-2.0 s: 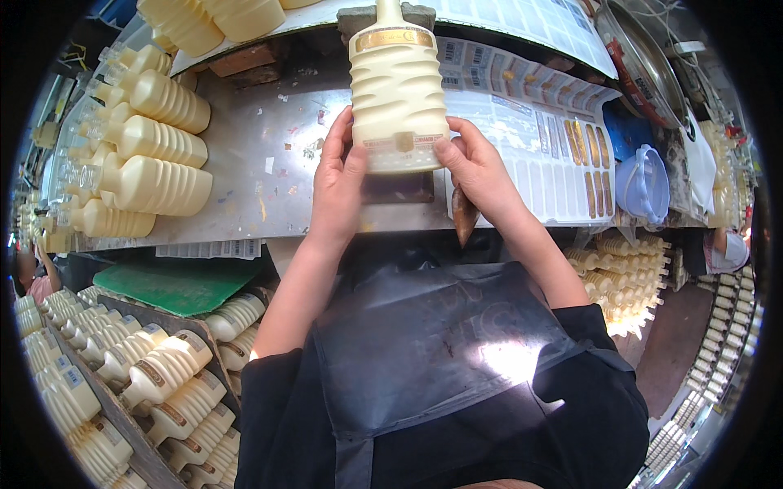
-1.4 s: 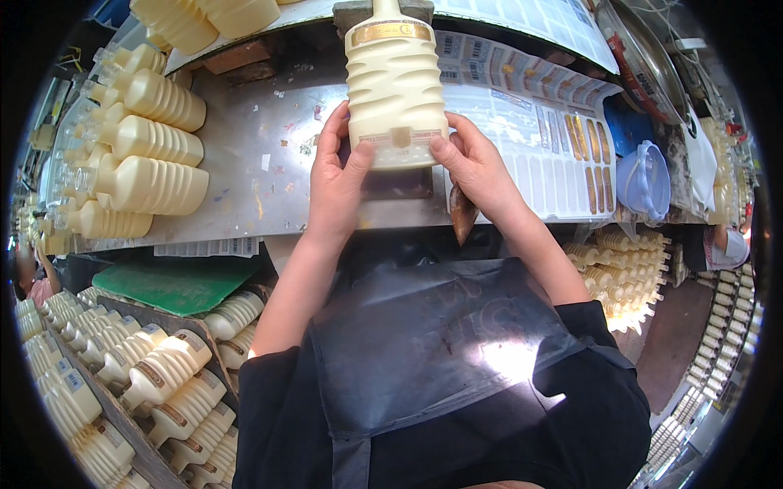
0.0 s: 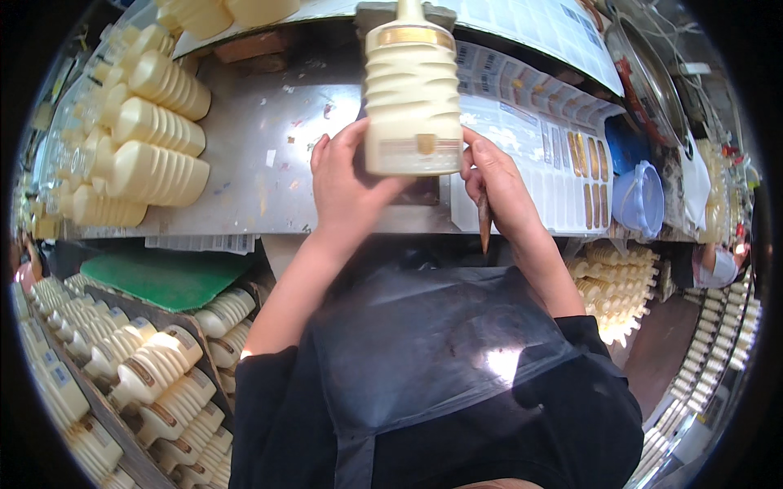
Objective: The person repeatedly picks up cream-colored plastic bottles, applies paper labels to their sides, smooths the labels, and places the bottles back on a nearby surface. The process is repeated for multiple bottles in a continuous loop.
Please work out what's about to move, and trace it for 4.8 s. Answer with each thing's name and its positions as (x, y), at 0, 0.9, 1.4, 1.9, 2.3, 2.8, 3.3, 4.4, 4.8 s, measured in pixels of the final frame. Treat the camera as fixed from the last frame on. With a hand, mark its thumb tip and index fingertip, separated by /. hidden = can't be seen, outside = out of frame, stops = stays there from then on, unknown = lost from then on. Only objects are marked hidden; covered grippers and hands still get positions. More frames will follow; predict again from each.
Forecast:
brown flat scraper: (485, 221) (467, 230) (463, 230) (463, 228) (462, 227) (461, 228) (434, 148) (457, 168) (429, 197)
left hand: (408, 176)/(366, 121) (372, 153)/(357, 119) (375, 148)/(361, 121) (379, 146)/(359, 119) (379, 146)/(359, 119) (387, 148)/(360, 121) (386, 145)/(364, 118) (385, 156)/(359, 122) (421, 167)/(387, 120)
right hand: (474, 142)/(451, 127) (447, 149)/(438, 124) (439, 151)/(437, 127) (439, 149)/(434, 129) (439, 150)/(436, 132) (441, 153)/(436, 133) (452, 145)/(454, 123) (462, 169)/(476, 142) (449, 200)/(437, 189)

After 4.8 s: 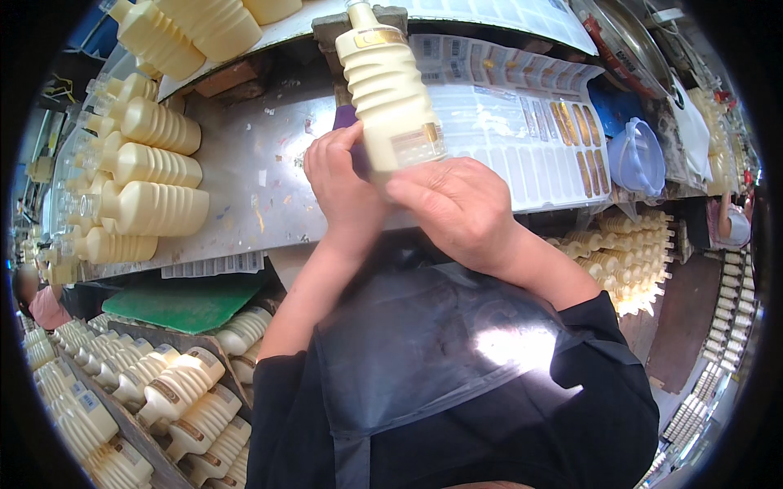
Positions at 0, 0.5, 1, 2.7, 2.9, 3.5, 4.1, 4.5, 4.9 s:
cream ribbed bottle: (388, 98) (390, 97) (384, 97) (376, 96) (375, 93) (377, 99) (364, 154) outside outside
brown flat scraper: (404, 189) (429, 159) (415, 165) (451, 156) (407, 167) (454, 140) (472, 61) (387, 5) (324, 10)
left hand: (402, 164)/(358, 125) (412, 163)/(369, 124) (399, 169)/(355, 130) (377, 172)/(335, 130) (372, 145)/(328, 121) (314, 69)/(329, 57) (351, 77)/(326, 80) unknown
right hand: (427, 190)/(408, 181) (423, 160)/(420, 132) (431, 153)/(435, 130) (457, 146)/(455, 127) (424, 155)/(417, 134) (460, 135)/(457, 115) (486, 44)/(473, 29) outside outside

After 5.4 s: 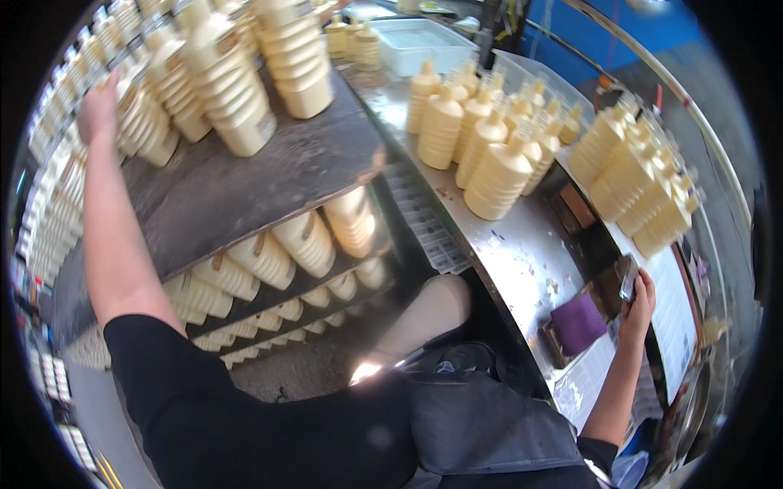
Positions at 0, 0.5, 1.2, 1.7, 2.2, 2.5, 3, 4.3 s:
cream ribbed bottle: (499, 178) (499, 178) (546, 206) (598, 309) (591, 306) (592, 304) stops
brown flat scraper: (628, 280) (624, 299) (603, 364) (583, 369) (566, 405) (569, 420) (543, 433) (556, 461)
gold label strip: (620, 417) (620, 417) (620, 417) (620, 417) (620, 417) (620, 417) (620, 417) (592, 435)
clear printed label strip: hidden hidden hidden (618, 396) (618, 396) (619, 396) (591, 389) (582, 396)
left hand: (117, 69)/(104, 92) (108, 42)/(91, 45) (574, 189)/(559, 170) (630, 286)/(629, 259) (604, 313)/(606, 263) (600, 311)/(597, 269) (599, 315)/(597, 274) (594, 305)/(595, 273)
right hand: (640, 277)/(639, 268) (633, 294)/(632, 284) (618, 351)/(614, 342) (599, 327)/(607, 322) (585, 381)/(592, 377) (592, 404)/(605, 399) (569, 423)/(583, 409) (583, 452)/(589, 442)

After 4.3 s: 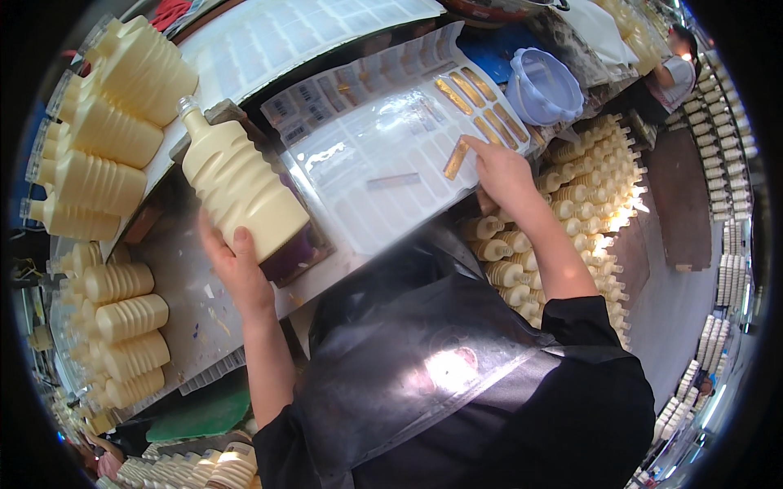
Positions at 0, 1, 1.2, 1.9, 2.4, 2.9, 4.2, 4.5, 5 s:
cream ribbed bottle: (243, 191) (266, 186) (268, 187) (275, 200) (275, 200) (279, 204) stops
brown flat scraper: (486, 200) (382, 179) (272, 150) (282, 174) (284, 172) stops
gold label strip: (456, 159) (304, 156) (192, 151) (218, 156) (217, 154) (221, 153) stops
left hand: (240, 225)/(207, 206) (238, 218)/(209, 199) (192, 193)/(187, 174) (193, 168)/(204, 164) (189, 161)/(190, 156) (204, 156)/(203, 154) stops
right hand: (481, 158)/(468, 143) (329, 141)/(340, 146) (211, 119)/(221, 126) (236, 137)/(249, 140) (230, 134)/(251, 127) (234, 137)/(249, 129) (239, 128)/(241, 129) stops

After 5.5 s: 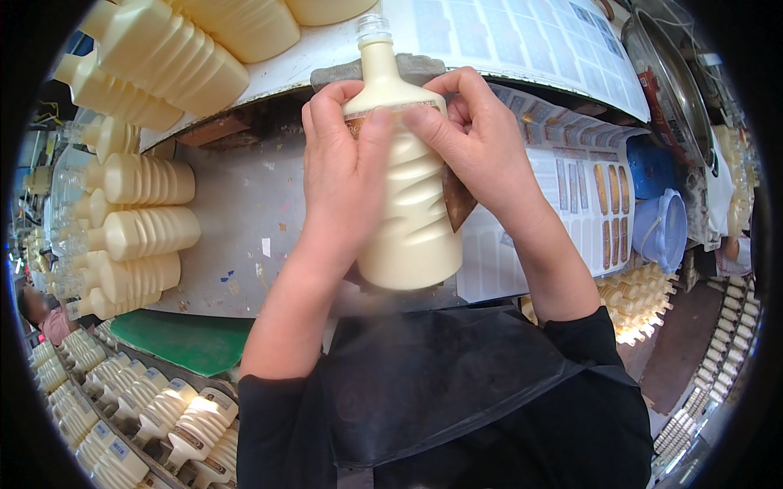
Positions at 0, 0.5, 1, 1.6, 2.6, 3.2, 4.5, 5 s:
brown flat scraper: (458, 198) (465, 197) (463, 200) (462, 201) (474, 195) (465, 197) (472, 190) (475, 187)
left hand: (380, 110)/(355, 91) (380, 108)/(355, 91) (374, 107)/(357, 94) (374, 107)/(357, 94) (353, 105)/(352, 98) (342, 104)/(360, 115) (327, 123)/(354, 109) (408, 171)/(341, 116)
right hand: (405, 114)/(433, 101) (421, 102)/(427, 99) (417, 106)/(426, 100) (409, 114)/(431, 99) (427, 101)/(430, 96) (422, 107)/(428, 106) (437, 105)/(437, 102) (444, 103)/(442, 99)

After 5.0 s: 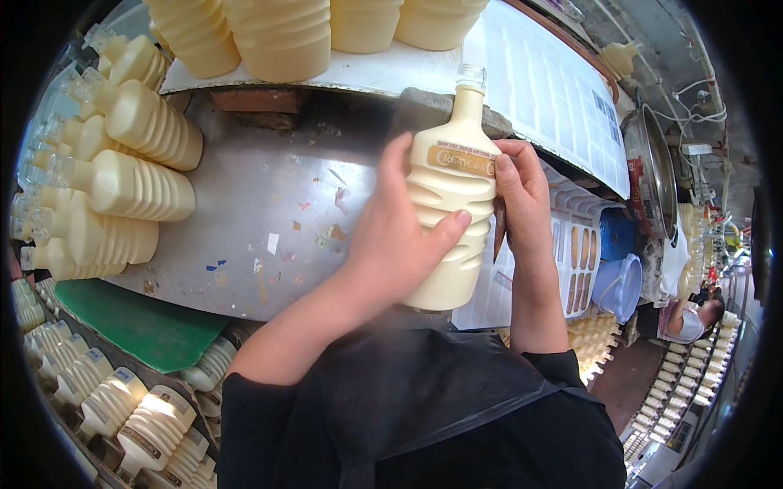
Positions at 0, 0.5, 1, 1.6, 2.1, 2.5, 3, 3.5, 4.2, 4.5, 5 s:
brown flat scraper: (499, 229) (487, 235) (499, 237) (512, 184) (505, 177) (490, 163) (468, 193) (472, 162) (495, 145) (494, 128) (469, 92)
gold label strip: (462, 159) (446, 156) (447, 157) (447, 157) (452, 156) (448, 156) (449, 156) (471, 154) (469, 160) (468, 160) hidden
left hand: (464, 203)/(408, 136) (413, 127)/(423, 129) (410, 130)/(407, 118) (415, 123)/(410, 116) (439, 138)/(423, 123) (438, 131)/(426, 126) (382, 131)/(431, 140) (379, 126)/(451, 141) (378, 126)/(462, 138) (377, 127)/(458, 139) (378, 124)/(449, 143)
right hand: (496, 154)/(488, 148) (486, 154)/(478, 147) (496, 158)/(478, 144) (528, 140)/(505, 129) (514, 163)/(520, 144) (510, 162)/(508, 143) (484, 206)/(496, 199) (477, 201)/(476, 182) (477, 168)/(480, 147) (489, 141)/(493, 122) (481, 104)/(497, 65)

